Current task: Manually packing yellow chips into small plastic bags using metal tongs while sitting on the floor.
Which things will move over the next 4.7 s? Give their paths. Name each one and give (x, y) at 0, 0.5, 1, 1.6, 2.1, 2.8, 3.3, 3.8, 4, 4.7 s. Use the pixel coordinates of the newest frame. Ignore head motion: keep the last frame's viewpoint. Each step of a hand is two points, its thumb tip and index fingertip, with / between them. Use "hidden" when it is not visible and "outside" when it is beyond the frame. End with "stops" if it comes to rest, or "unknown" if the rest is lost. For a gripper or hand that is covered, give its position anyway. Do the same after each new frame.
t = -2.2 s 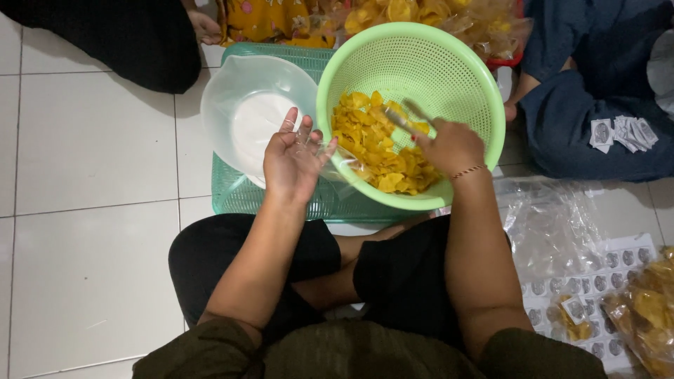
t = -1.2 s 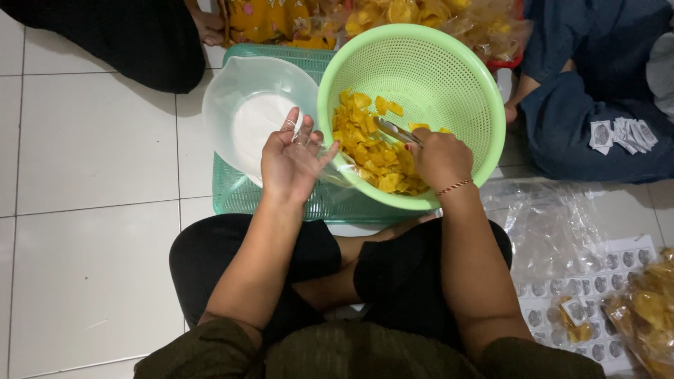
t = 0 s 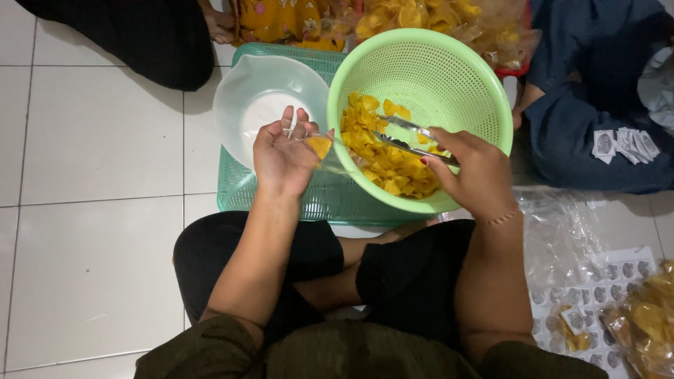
metal tongs: (413, 140) (418, 150) (413, 158) (399, 159) (381, 160) (407, 137) (404, 155) (400, 153) (389, 155) (398, 158)
small clear plastic bag: (316, 151) (319, 153) (317, 152) (322, 154) (330, 160) (331, 161) (331, 161) (331, 156) (335, 163) (324, 166)
yellow chip: (320, 146) (324, 150) (321, 149) (332, 157) (335, 163) (335, 164) (335, 165) (336, 160) (340, 167) (330, 171)
yellow chip: hidden hidden (393, 157) (322, 144) (329, 150) (328, 151) (330, 152) (330, 146) (334, 153) (326, 156)
left hand: (278, 123)/(287, 109) (283, 124)/(292, 110) (280, 125)/(289, 112) (286, 125)/(291, 113) (298, 129)/(303, 117) (298, 128)/(303, 116) (298, 129)/(304, 116) (299, 130)/(306, 117) (307, 132)/(314, 118) (293, 131)/(305, 113)
right hand: (426, 163)/(430, 136) (432, 164)/(434, 148) (432, 172)/(427, 150) (410, 183)/(411, 145) (403, 178)/(407, 159) (417, 163)/(428, 145) (417, 166)/(416, 159) (409, 168)/(418, 161) (401, 173)/(415, 156) (406, 173)/(412, 169)

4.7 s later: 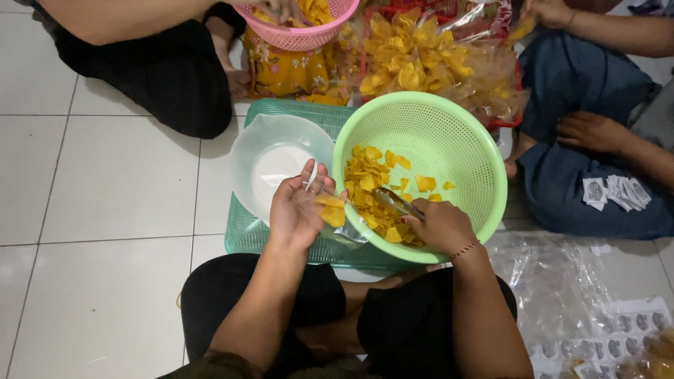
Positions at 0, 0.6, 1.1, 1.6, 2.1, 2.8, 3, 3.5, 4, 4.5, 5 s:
metal tongs: (399, 203) (416, 185) (399, 201) (407, 179) (400, 182) (402, 191) (409, 178) (370, 213) (403, 178) stops
small clear plastic bag: (327, 211) (313, 202) (315, 206) (316, 200) (318, 203) (318, 205) (317, 202) (315, 200) (314, 200) (321, 203) (320, 204)
yellow chip: (333, 216) (323, 209) (324, 212) (322, 204) (323, 207) (323, 209) (321, 205) (321, 203) hidden hidden hidden
yellow chip: (330, 201) (318, 195) (320, 197) (317, 191) (318, 193) (317, 195) (316, 192) (317, 191) (312, 189) (316, 193) (317, 194)
left hand: (299, 178)/(311, 161) (285, 175)/(293, 157) (286, 175)/(296, 158) (282, 174)/(287, 160) (284, 174)/(290, 160) (284, 174)/(291, 159) (282, 174)/(288, 160) (282, 174)/(290, 163) (276, 175)/(283, 163) (280, 176)/(289, 163) (280, 175)/(289, 161)
right hand: (406, 218)/(413, 213) (427, 205)/(426, 192) (410, 215)/(416, 208) (416, 199)/(414, 180) (410, 204)/(420, 191) (412, 203)/(411, 194) (417, 200)/(415, 183) (391, 224)/(386, 202) (415, 207)/(420, 176) (420, 201)/(419, 177) (424, 198)/(417, 177)

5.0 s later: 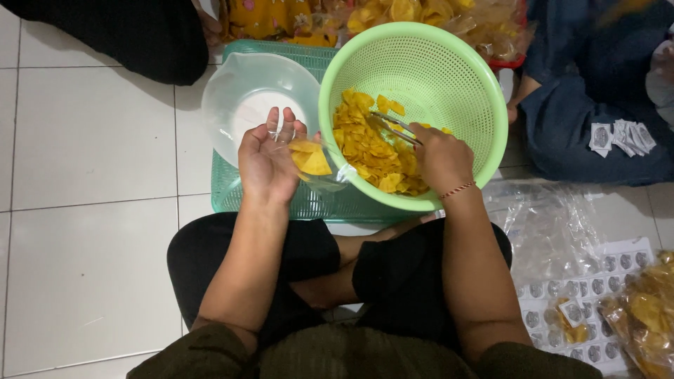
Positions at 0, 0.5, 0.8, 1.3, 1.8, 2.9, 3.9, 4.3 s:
metal tongs: (395, 127) (397, 177) (380, 181) (365, 172) (411, 144) (405, 144) (358, 162) (397, 128)
small clear plastic bag: (309, 158) (300, 153) (300, 152) (312, 161) (294, 150) (295, 151) (299, 154) (300, 155)
yellow chip: hidden (333, 158) (313, 162) hidden hidden hidden hidden hidden
left hand: (262, 126)/(272, 110) (254, 125)/(262, 112) (272, 127)/(278, 105) (282, 133)/(289, 110) (250, 125)/(260, 108) (252, 124)/(262, 109) (260, 124)/(275, 113) (257, 124)/(274, 112)
right hand: (420, 149)/(412, 126) (429, 190)/(407, 163) (415, 192)/(391, 168) (401, 193)/(382, 163) (434, 168)/(427, 145) (434, 162)/(418, 143) (392, 176)/(376, 150) (424, 163)/(423, 120)

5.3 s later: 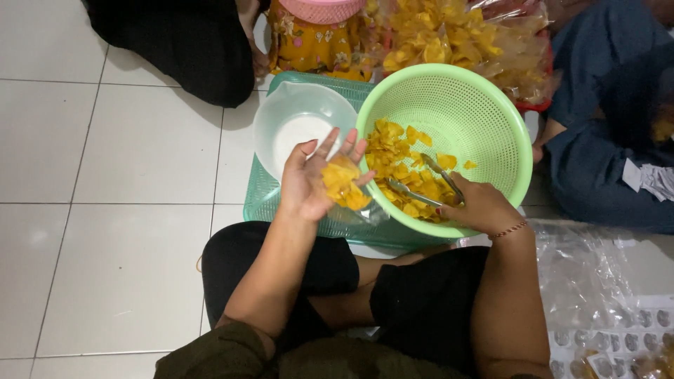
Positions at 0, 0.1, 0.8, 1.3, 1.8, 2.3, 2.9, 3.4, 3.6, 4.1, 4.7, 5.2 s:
small clear plastic bag: (345, 187) (346, 187) (346, 178) (340, 176) stops
left hand: (311, 142)/(331, 132) (313, 142)/(334, 134) (299, 133)/(317, 129) (306, 141)/(316, 142) (313, 143)/(317, 143) (313, 143)/(316, 142) stops
right hand: (441, 209)/(457, 177) (439, 210)/(456, 178) (427, 199)/(450, 176) (420, 202)/(447, 180) (421, 203)/(448, 183) (437, 195)/(461, 182) (437, 200)/(453, 189) (435, 205)/(449, 198) (439, 202)/(449, 194) (443, 199)/(445, 192) (439, 201)/(441, 191) (444, 195)/(446, 185)

